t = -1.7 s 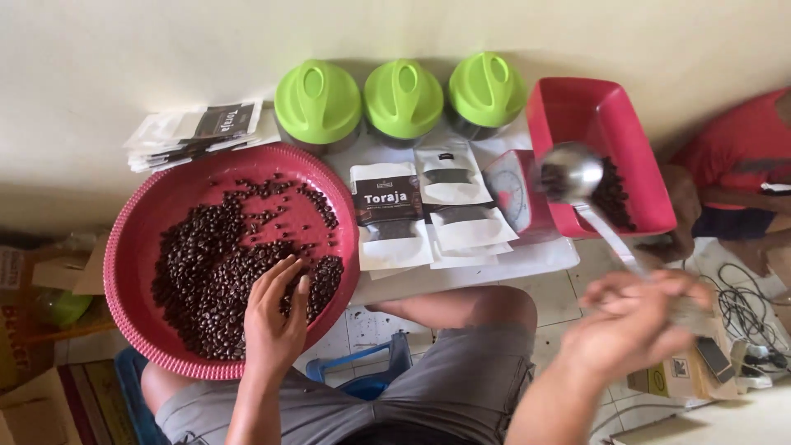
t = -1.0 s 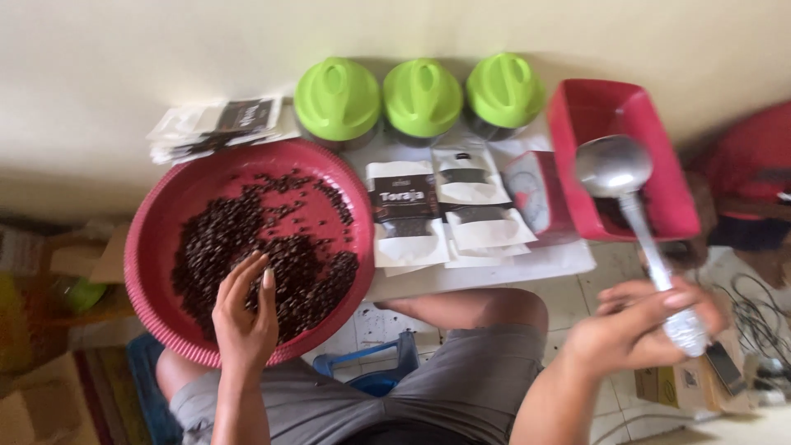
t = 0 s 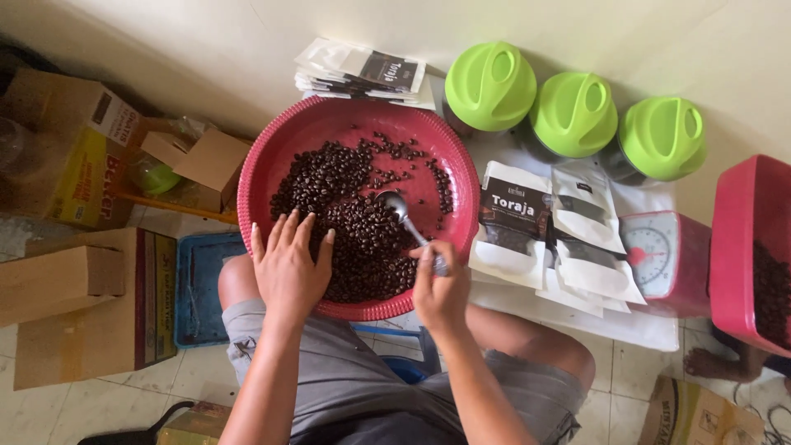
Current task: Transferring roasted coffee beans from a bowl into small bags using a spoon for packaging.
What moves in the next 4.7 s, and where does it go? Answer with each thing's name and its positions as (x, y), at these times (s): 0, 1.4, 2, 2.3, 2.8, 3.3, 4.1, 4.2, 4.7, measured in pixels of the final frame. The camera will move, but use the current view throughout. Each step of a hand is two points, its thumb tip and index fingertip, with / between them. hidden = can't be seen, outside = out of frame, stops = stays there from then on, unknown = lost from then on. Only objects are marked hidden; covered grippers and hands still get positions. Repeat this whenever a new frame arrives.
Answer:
metal spoon: (412, 229) (385, 250) (394, 235) (394, 235) (396, 230) (397, 228) (397, 225) stops
right hand: (428, 253)/(420, 254) (410, 234)/(398, 252) (435, 233)/(417, 249) stops

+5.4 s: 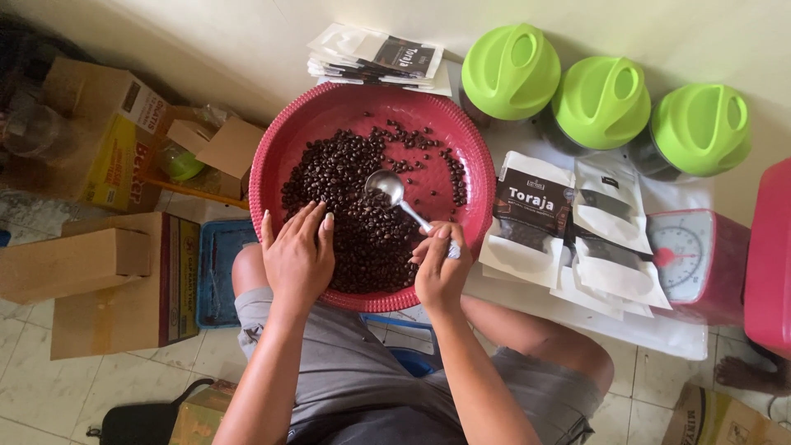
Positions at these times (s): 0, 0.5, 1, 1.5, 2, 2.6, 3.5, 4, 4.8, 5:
metal spoon: (410, 211) (411, 212) (411, 213) (413, 214) (425, 216) (697, 290) outside (447, 246) (439, 228) (439, 228)
left hand: (330, 218)/(324, 204) (329, 218)/(324, 206) (330, 218)/(324, 207) (331, 218)/(324, 207) (332, 221)/(326, 207) (405, 236)/(399, 214) (393, 243)/(394, 216) (340, 238)/(336, 212) (353, 234)/(342, 209) (346, 235)/(337, 207)
right hand: (445, 229)/(426, 239) (449, 228)/(429, 238) (452, 231)/(433, 242) (448, 232)/(432, 241) (456, 238)/(440, 239) (778, 369)/(777, 373) outside (458, 281)/(457, 270) (402, 156)/(414, 129) (420, 110)/(425, 63)

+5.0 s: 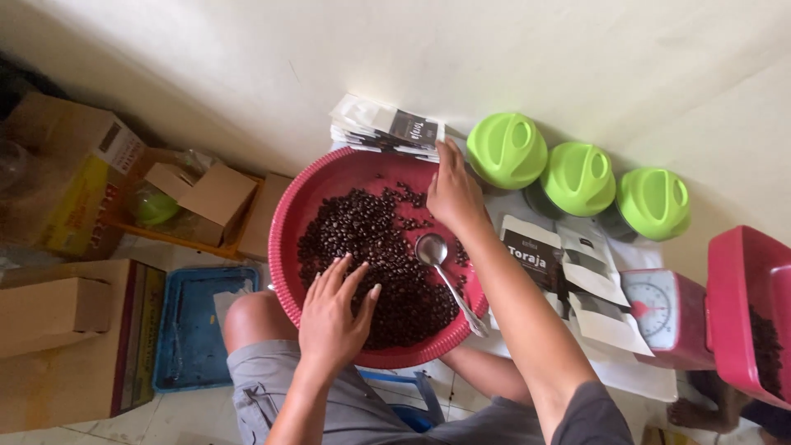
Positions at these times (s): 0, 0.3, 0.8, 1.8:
white and black Toraja pouch: (393, 124) (394, 125) (424, 149) (511, 265)
left hand: (376, 291)/(365, 264) (375, 290)/(366, 264) (392, 288)/(383, 255) (542, 350)/(532, 287)
right hand: (436, 179)/(441, 140) (432, 164)/(427, 150) (468, 188)/(468, 189) (541, 346)/(535, 304)

